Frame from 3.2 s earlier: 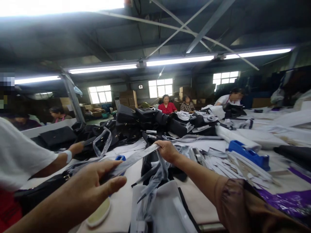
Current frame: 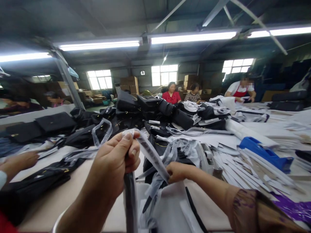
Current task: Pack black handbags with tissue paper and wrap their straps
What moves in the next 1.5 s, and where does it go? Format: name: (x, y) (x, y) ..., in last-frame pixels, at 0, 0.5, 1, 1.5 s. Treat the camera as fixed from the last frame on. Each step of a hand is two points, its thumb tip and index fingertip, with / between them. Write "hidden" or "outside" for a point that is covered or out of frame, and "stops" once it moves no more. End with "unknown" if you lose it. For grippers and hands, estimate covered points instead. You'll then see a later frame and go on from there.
black handbag strap in tissue wrap: (141, 138) (145, 190) (149, 205) (156, 193)
left hand: (137, 133)/(141, 136) (145, 142)/(146, 143) (149, 153)/(148, 152) outside
right hand: (171, 181)/(168, 179) outside outside outside

